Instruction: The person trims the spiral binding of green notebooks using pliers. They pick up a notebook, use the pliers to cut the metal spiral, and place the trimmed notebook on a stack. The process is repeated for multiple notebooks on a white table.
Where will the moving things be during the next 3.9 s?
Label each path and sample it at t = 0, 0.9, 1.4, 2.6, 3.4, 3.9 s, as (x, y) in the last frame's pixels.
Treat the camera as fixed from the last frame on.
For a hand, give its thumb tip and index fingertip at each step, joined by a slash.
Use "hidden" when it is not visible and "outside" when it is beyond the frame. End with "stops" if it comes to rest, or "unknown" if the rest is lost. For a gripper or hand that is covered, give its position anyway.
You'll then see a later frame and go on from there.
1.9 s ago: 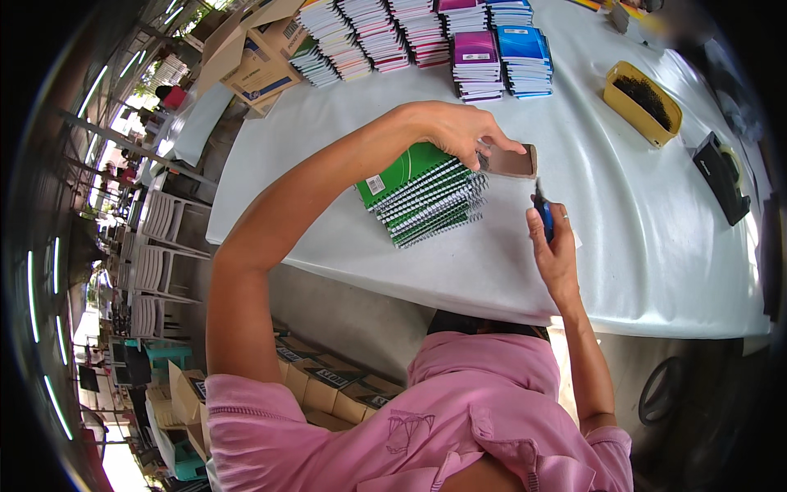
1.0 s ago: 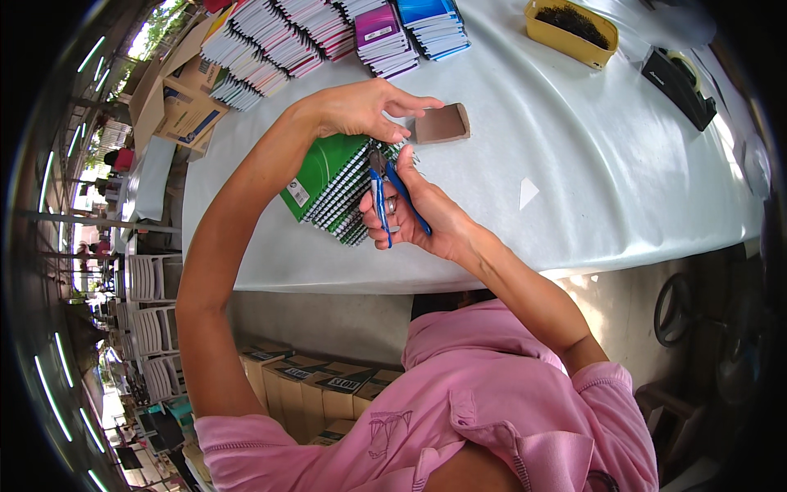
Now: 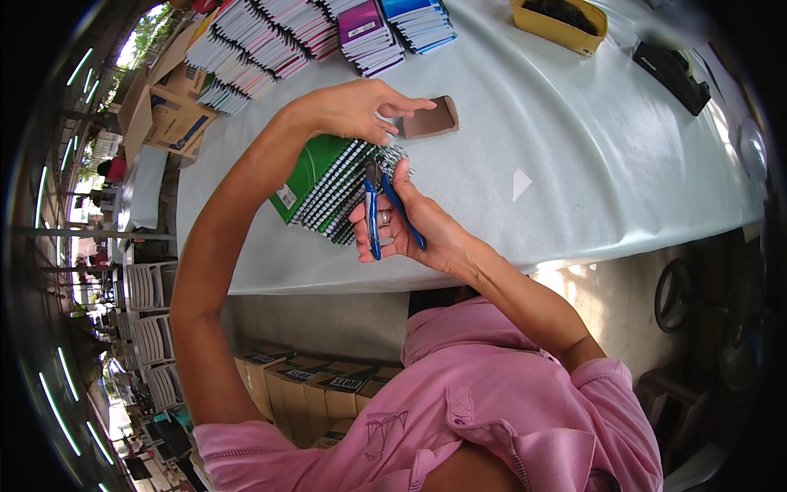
blue-handled cutting pliers: (384, 200) (392, 208) (390, 208) (401, 210) stops
left hand: (382, 143)/(436, 107) (385, 150)/(438, 117) (385, 153)/(445, 128) (387, 162)/(441, 151) stops
right hand: (403, 157)/(361, 220) (411, 167)/(368, 226) (407, 170)/(373, 230) (417, 173)/(383, 229) (418, 169)/(386, 224) (422, 174)/(386, 226)

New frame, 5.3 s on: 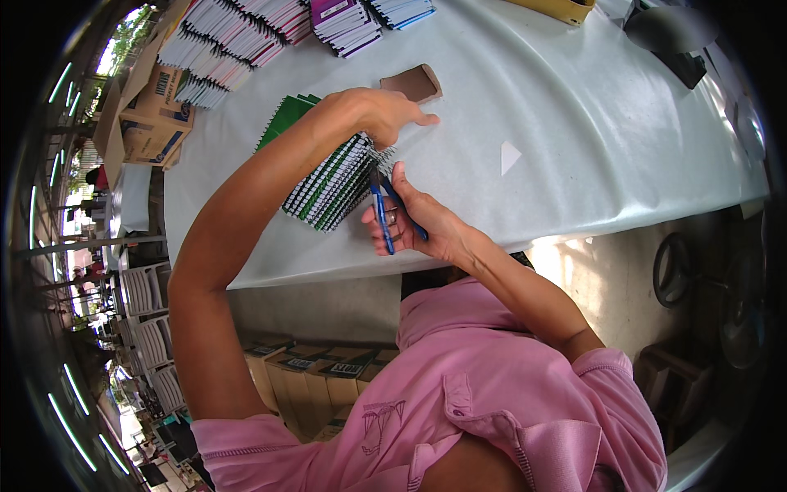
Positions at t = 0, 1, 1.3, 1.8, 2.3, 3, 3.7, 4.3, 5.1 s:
blue-handled cutting pliers: (386, 199) (392, 197) (390, 197) (390, 201) (389, 195) (392, 203) (395, 213) (495, 165) (512, 126)
stack of green spiral notebooks: (327, 180) (325, 179) (325, 180) (324, 182) (327, 182) (322, 183) (316, 168) (307, 167) (307, 167)
bunch of spiral wire offcuts: hidden (411, 175) (411, 175) (411, 175) (411, 175) (411, 175) (411, 175) (411, 175) (391, 170)
left hand: (369, 144)/(428, 122) (386, 148)/(438, 121) (380, 146)/(441, 122) (382, 146)/(437, 119) (391, 149)/(442, 118) (388, 149)/(443, 121) (395, 151)/(449, 123) (405, 158)/(462, 120) (253, 200)/(197, 174)
right hand: (398, 160)/(371, 219) (403, 159)/(373, 213) (402, 160)/(372, 215) (400, 166)/(371, 218) (402, 163)/(376, 210) (404, 168)/(377, 218) (408, 177)/(378, 226) (477, 156)/(495, 186) (385, 195)/(375, 144)

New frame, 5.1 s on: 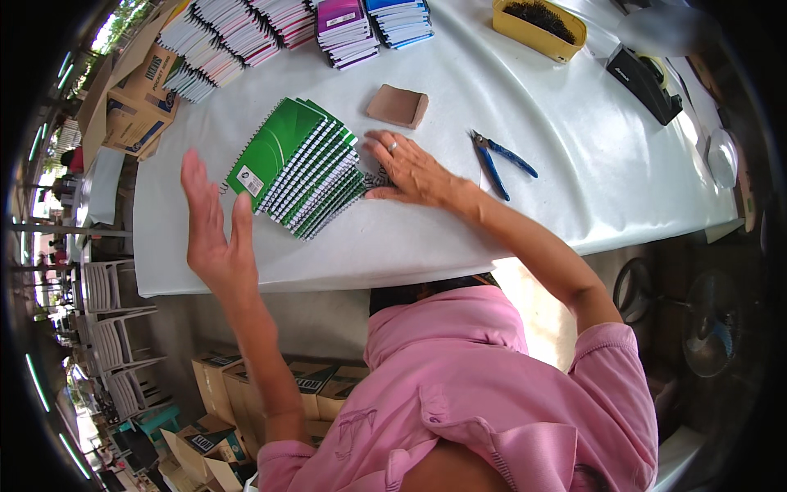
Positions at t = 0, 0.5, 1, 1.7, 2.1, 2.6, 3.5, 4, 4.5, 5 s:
stack of green spiral notebooks: (307, 175) (311, 166) (318, 178) (339, 223) (345, 222) (344, 231) (344, 230) (340, 232) (361, 201) (361, 227)
bunch of spiral wire offcuts: (375, 181) (384, 160) (384, 160) (403, 205) (405, 186) (410, 190) (545, 13) hidden hidden hidden
left hand: (245, 193)/(192, 157) (254, 260)/(216, 244) (279, 248)/(239, 235) (294, 127)/(279, 92) (403, 273)/(401, 245) (402, 284)/(397, 256) (403, 282)/(399, 254) (401, 286)/(396, 259) (415, 263)/(414, 233) (409, 277)/(405, 246)
right hand: (367, 204)/(363, 154) (399, 195)/(354, 150) (346, 134)/(324, 133) (401, 222)/(383, 182) (409, 194)/(403, 181) (412, 202)/(416, 191) (524, 17)/(528, 6) (543, 73)/(544, 64) (604, 25)/(605, 4) (404, 297)/(414, 275)

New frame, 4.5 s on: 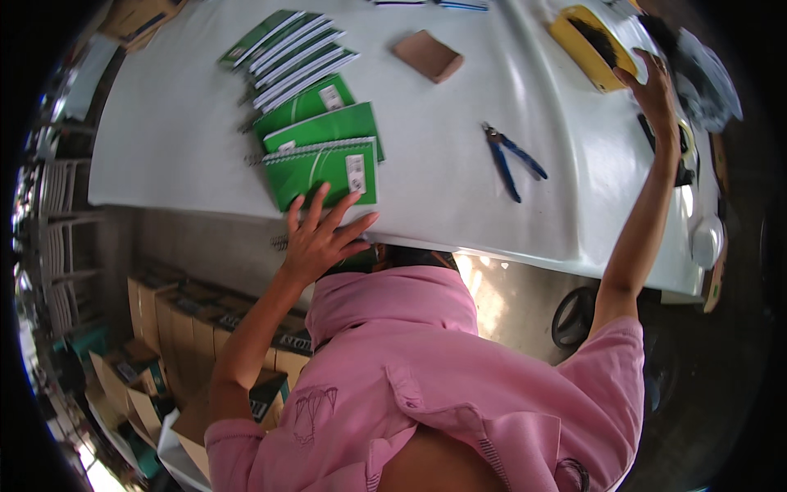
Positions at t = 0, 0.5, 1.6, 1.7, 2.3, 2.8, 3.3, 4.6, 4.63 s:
stack of green spiral notebooks: (320, 170) (312, 199) (319, 289) (317, 226) (307, 192) (312, 207) (339, 171) (357, 131) (355, 129)
left hand: (367, 246)/(371, 215) (358, 260)/(360, 227) (295, 316)/(237, 271) (287, 252)/(216, 212) (265, 201)/(234, 171) (281, 212)/(234, 177) (327, 224)/(281, 152) (311, 168)/(298, 124) (312, 168)/(300, 125)
right hand: (625, 65)/(635, 47) (348, 279)/(362, 257) (354, 287)/(351, 245) (350, 226)/(353, 198) (316, 166)/(312, 148) (327, 213)/(330, 137) (379, 223)/(377, 107) (378, 151)/(395, 74) (376, 153)/(392, 80)

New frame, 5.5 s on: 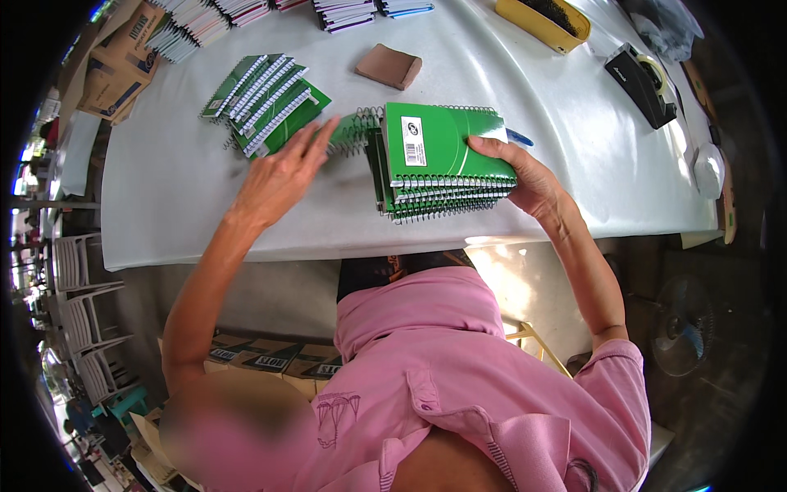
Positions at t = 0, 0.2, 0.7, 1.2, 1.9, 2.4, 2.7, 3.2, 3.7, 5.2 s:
blue-handled cutting pliers: (518, 137) (518, 137) (518, 137) (518, 137) (518, 137) (518, 137) (518, 137) (518, 137) (518, 137) (493, 142)
stack of green spiral notebooks: (440, 157) (428, 163) (394, 163) (394, 163) (388, 154) (390, 147) (390, 147) (396, 153) (383, 136) (375, 122)
single green spiral notebook: (293, 121) (293, 112) (386, 107) (382, 103) (389, 120) (388, 123) (388, 123) (401, 133) (382, 112) (373, 99)
left hand: (317, 156)/(332, 115) (266, 125)/(269, 77) (327, 76)/(382, 22) (376, 73)/(386, 52) (389, 87)/(368, 115) (302, 120)/(325, 151) (301, 128)/(329, 158) (343, 106)/(361, 133) (323, 136)/(343, 150) (350, 161)/(307, 120)
right hand: (475, 135)/(451, 145) (454, 137)/(437, 145) (445, 94)/(453, 59) (427, 86)/(435, 97) (364, 188)/(368, 131) (463, 93)/(445, 94) (477, 103)/(448, 111) (474, 182)/(443, 162) (467, 112)/(430, 120) (485, 143)/(492, 108)

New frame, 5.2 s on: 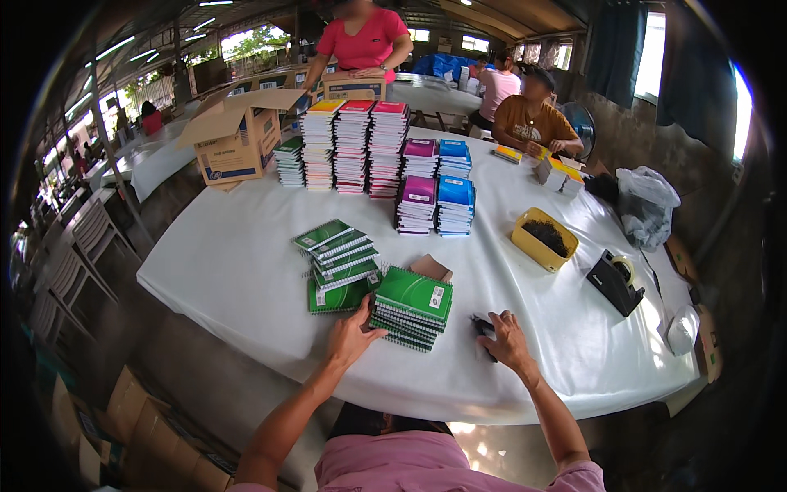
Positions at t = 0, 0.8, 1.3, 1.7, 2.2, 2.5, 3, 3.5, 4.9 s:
blue-handled cutting pliers: (484, 332) (479, 323) (437, 340) (437, 340) (439, 338) (438, 336) (432, 343) (440, 329) (437, 326)
left hand: (387, 330)/(369, 292) (398, 322)/(365, 277) (416, 339)/(377, 289) (415, 342)/(379, 293) (417, 336)/(372, 291) unknown
right hand: (482, 340)/(492, 314) (486, 325)/(490, 309) (456, 339)/(442, 336) (453, 338)/(441, 335) (456, 342)/(449, 332) (458, 332)/(445, 331) (458, 342)/(452, 332) (462, 327)/(449, 324) (462, 330)/(443, 317)

